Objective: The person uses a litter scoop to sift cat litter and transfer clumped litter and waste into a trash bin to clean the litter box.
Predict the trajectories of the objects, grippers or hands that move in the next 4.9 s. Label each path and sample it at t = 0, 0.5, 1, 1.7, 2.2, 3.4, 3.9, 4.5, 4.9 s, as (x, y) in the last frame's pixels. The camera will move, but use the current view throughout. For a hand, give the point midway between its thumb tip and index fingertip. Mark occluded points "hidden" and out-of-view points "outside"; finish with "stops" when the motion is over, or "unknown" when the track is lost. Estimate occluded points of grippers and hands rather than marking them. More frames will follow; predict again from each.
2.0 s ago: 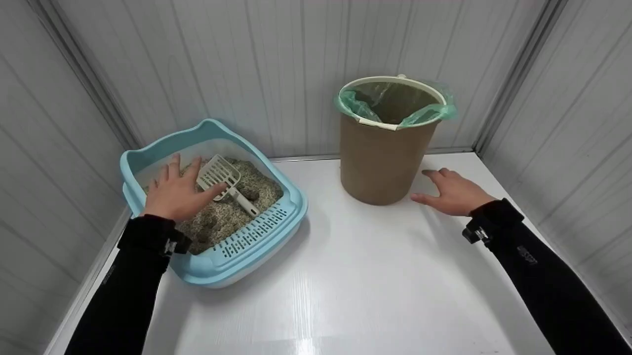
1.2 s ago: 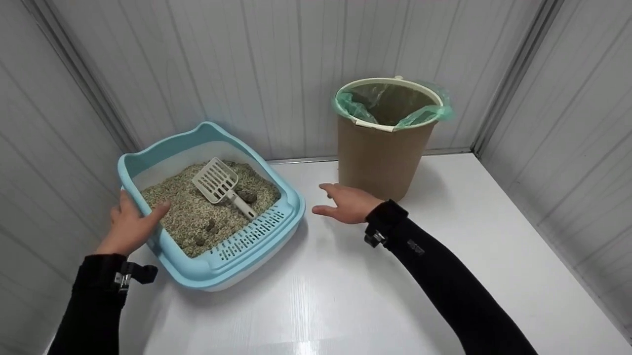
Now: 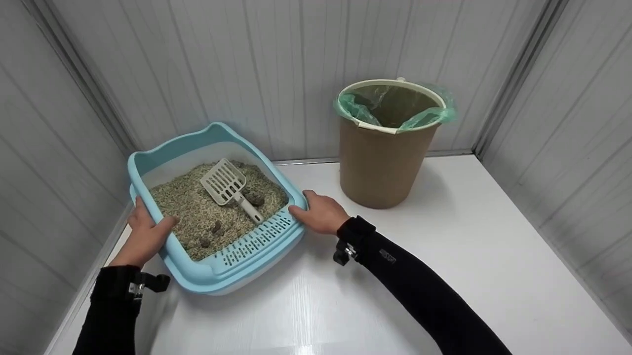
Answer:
light blue litter box: (218, 209) (247, 209) stops
white slotted litter scoop: (228, 187) (228, 187) (228, 187) (228, 187) (228, 187) (258, 183) stops
left hand: (151, 203) (182, 195) (182, 192) (182, 191) (183, 191) (182, 211) stops
right hand: (294, 198) (319, 217) (318, 219) (317, 219) (317, 217) (269, 217) (269, 220) (270, 212) (272, 194)

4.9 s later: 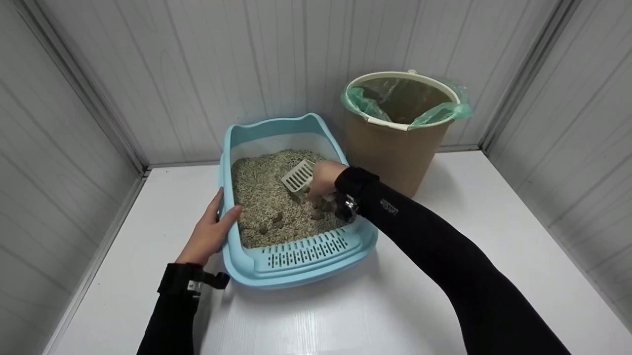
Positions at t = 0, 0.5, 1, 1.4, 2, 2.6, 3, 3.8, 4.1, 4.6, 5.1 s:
white slotted litter scoop: (300, 177) (303, 179) (316, 185) (320, 187) (306, 190) (299, 179) (300, 178) (292, 162) (292, 158) (296, 148) (297, 154)
right hand: (315, 192) (320, 176) (333, 163) (325, 162) (310, 180) (308, 192) (310, 189) (304, 176) (306, 173) (311, 165) (314, 171)

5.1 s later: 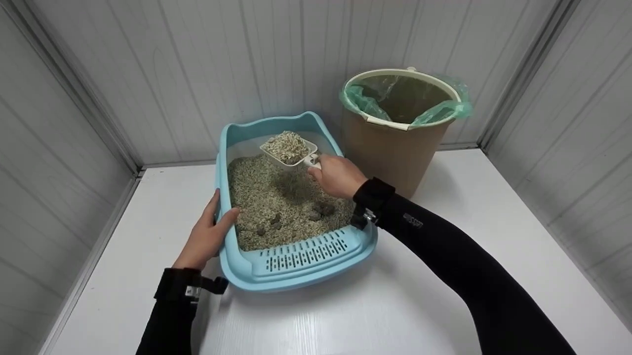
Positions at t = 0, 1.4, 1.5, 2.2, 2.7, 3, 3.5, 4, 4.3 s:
right hand: (312, 171) (316, 163) (316, 162) (318, 163) (319, 168) (319, 168) (318, 168) (322, 169) (329, 158)

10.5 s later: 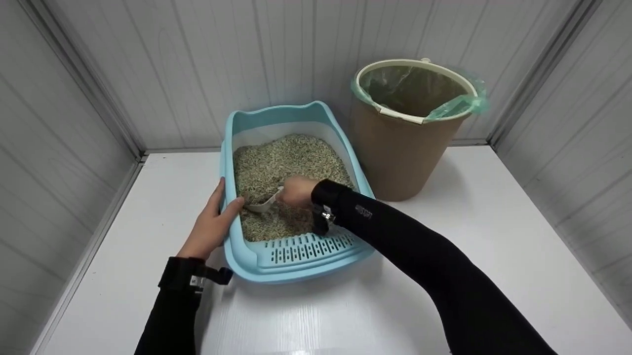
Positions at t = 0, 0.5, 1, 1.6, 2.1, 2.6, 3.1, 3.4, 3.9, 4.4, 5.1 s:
white slotted litter scoop: (264, 203) (265, 200) (266, 177) (284, 147) (297, 147) (302, 145) (310, 141) (307, 145) (310, 143) (303, 152) (309, 148)
right hand: (281, 200) (284, 197) (285, 183) (301, 160) (316, 162) (320, 161) (324, 162) stops

